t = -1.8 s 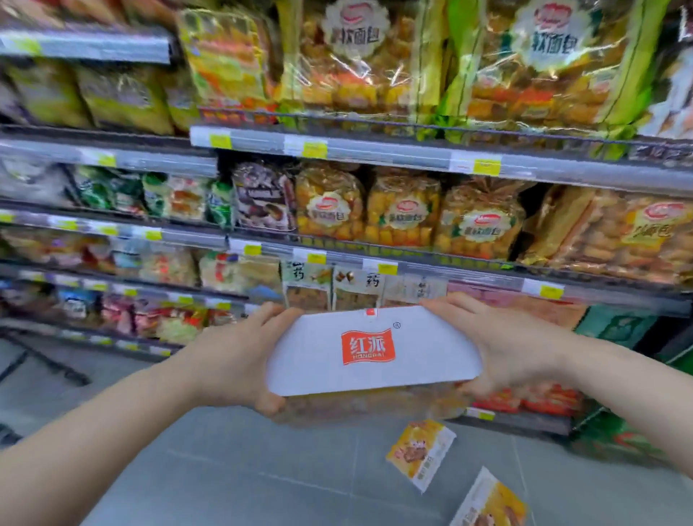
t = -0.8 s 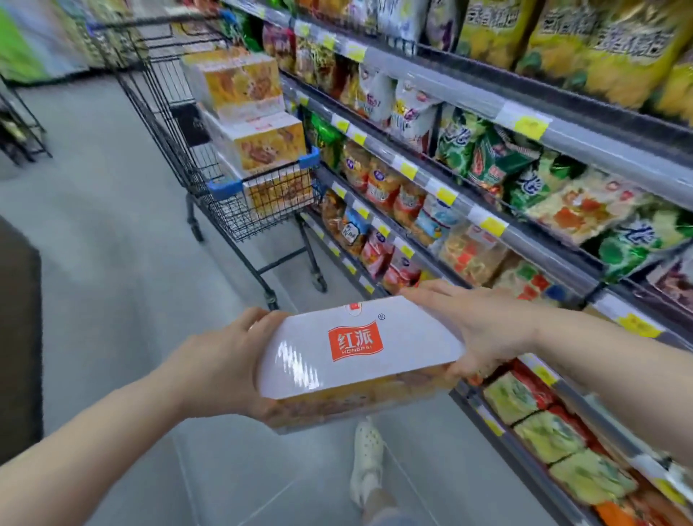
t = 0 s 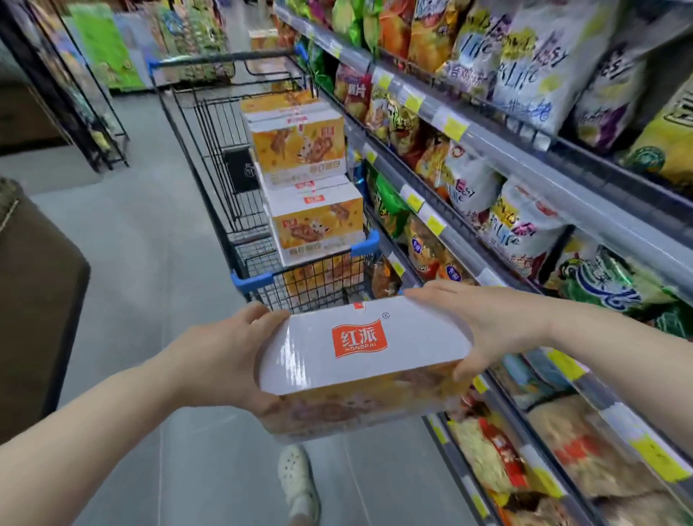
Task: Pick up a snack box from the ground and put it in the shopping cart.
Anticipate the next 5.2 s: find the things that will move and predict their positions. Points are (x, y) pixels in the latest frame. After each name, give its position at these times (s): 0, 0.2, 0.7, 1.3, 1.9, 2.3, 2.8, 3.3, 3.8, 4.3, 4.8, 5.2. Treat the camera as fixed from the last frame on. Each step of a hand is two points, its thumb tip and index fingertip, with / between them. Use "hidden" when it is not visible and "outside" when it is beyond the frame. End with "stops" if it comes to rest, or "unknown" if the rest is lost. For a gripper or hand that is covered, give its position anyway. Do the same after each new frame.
yellow and white snack box: (364, 364) (325, 267) (284, 134) (304, 111) (307, 120) (304, 121) (300, 126) (296, 135) hidden hidden hidden hidden
left hand: (295, 407)/(302, 305) (276, 312)/(287, 241) (251, 173)/(271, 140) (278, 154)/(274, 118) (278, 157)/(275, 133) (278, 163)/(262, 130) (271, 160)/(264, 127) (352, 206)/(359, 201) outside unknown
right hand: (445, 374)/(397, 283) (402, 297)/(368, 230) (350, 181)/(331, 139) (346, 140)/(323, 112) (345, 147)/(326, 127) (338, 148)/(345, 115) (334, 144)/(348, 121) (391, 218)/(401, 213) outside unknown

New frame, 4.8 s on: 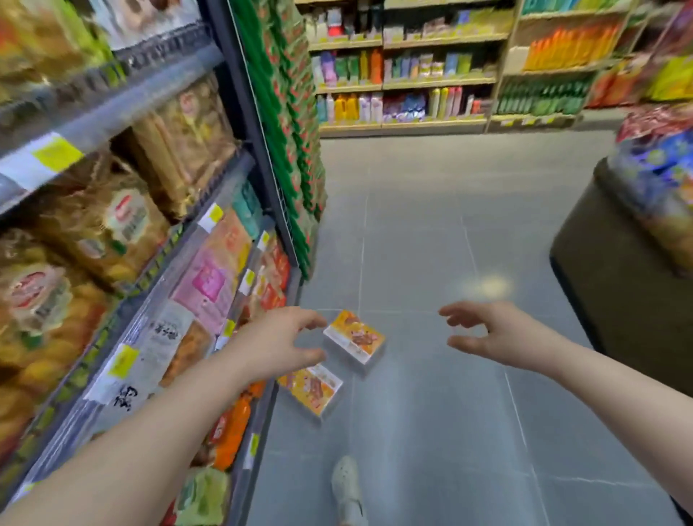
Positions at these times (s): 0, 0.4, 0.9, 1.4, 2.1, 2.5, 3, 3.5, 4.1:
yellow and white snack box: (354, 337) (354, 337) (354, 337) (354, 337) (355, 343) (363, 329) (367, 252) (350, 150) (329, 99)
left hand: (327, 348)/(328, 314) (318, 238)/(323, 223) (349, 216)/(350, 208) (353, 268)/(351, 267) (350, 323)/(346, 310) (352, 319)/(346, 294) (350, 255)/(344, 236) (323, 163)/(320, 130) (298, 115)/(283, 72)
right hand: (445, 339)/(433, 311) (423, 246)/(421, 232) (423, 227)/(419, 223) (399, 274)/(396, 271) (369, 339)/(378, 340) (381, 332)/(385, 322) (390, 254)/(390, 232) (382, 163)/(375, 133) (364, 107)/(346, 73)

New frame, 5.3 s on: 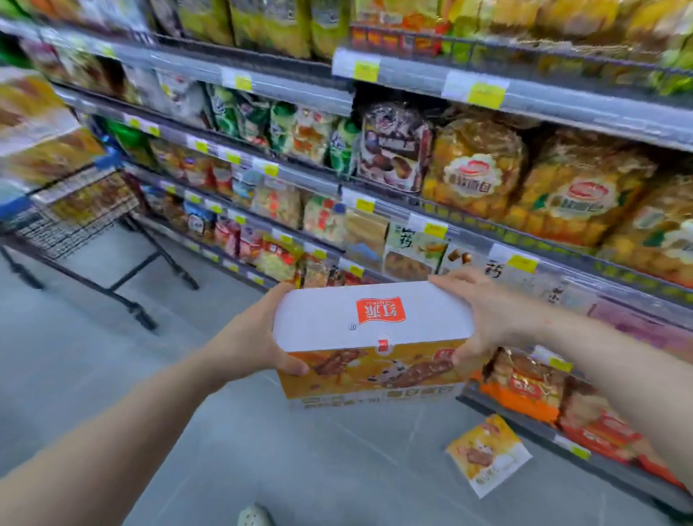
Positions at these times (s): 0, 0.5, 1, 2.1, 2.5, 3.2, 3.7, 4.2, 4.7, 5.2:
yellow and white snack box: (375, 342) (135, 264) (89, 204) outside outside outside outside outside outside outside
left hand: (318, 364)/(305, 281) (72, 286)/(59, 231) (36, 217)/(21, 182) outside outside unknown
right hand: (441, 364)/(422, 271) (192, 271)/(188, 210) (134, 195)/(117, 157) (21, 71)/(14, 50) (16, 62)/(18, 54) outside outside outside/(19, 189) outside/(6, 161) outside

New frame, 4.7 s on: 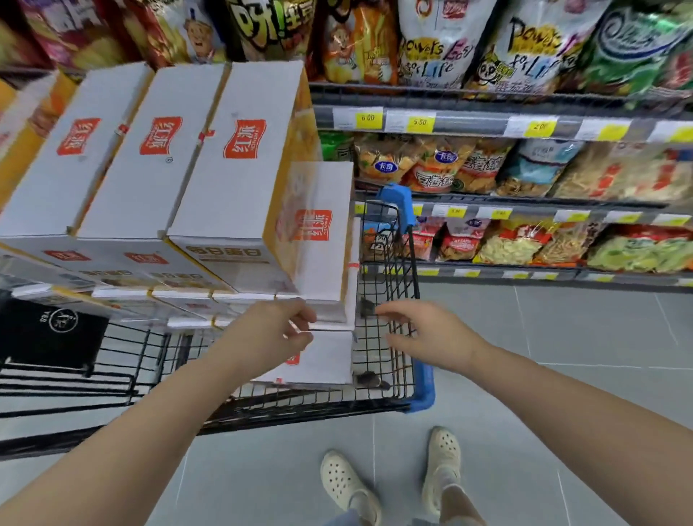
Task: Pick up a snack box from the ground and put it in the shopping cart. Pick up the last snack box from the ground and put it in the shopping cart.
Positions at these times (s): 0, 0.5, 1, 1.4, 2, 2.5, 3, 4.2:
left hand: (312, 330)/(318, 318) (641, 254)/(651, 199) outside outside outside outside outside outside
right hand: (381, 331)/(369, 302) outside outside outside outside outside outside outside

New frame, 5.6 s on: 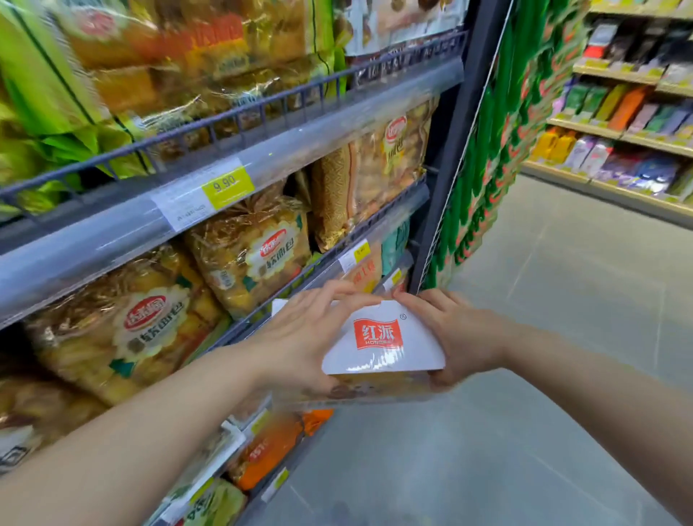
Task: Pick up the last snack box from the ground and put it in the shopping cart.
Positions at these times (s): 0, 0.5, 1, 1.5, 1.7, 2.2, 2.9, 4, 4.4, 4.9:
yellow and white snack box: (368, 347) (301, 447) outside hidden hidden hidden hidden hidden hidden hidden
left hand: (356, 389)/(386, 297) outside/(211, 405) outside unknown
right hand: (416, 381)/(392, 287) (364, 450)/(284, 368) outside unknown

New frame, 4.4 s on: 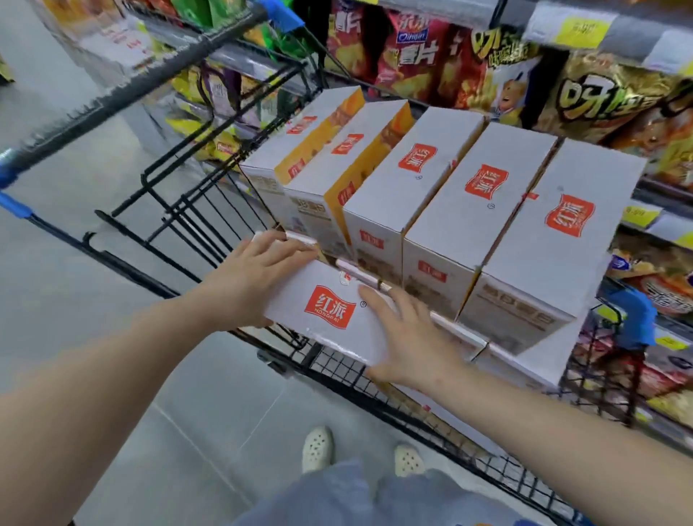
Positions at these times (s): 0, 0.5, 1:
yellow and white snack box: (328, 310) (328, 320) (327, 326)
left hand: (275, 328)/(315, 254) (287, 319)/(326, 271) (287, 329)/(323, 285)
right hand: (366, 364)/(357, 280) (347, 370)/(356, 299) (347, 366)/(349, 308)

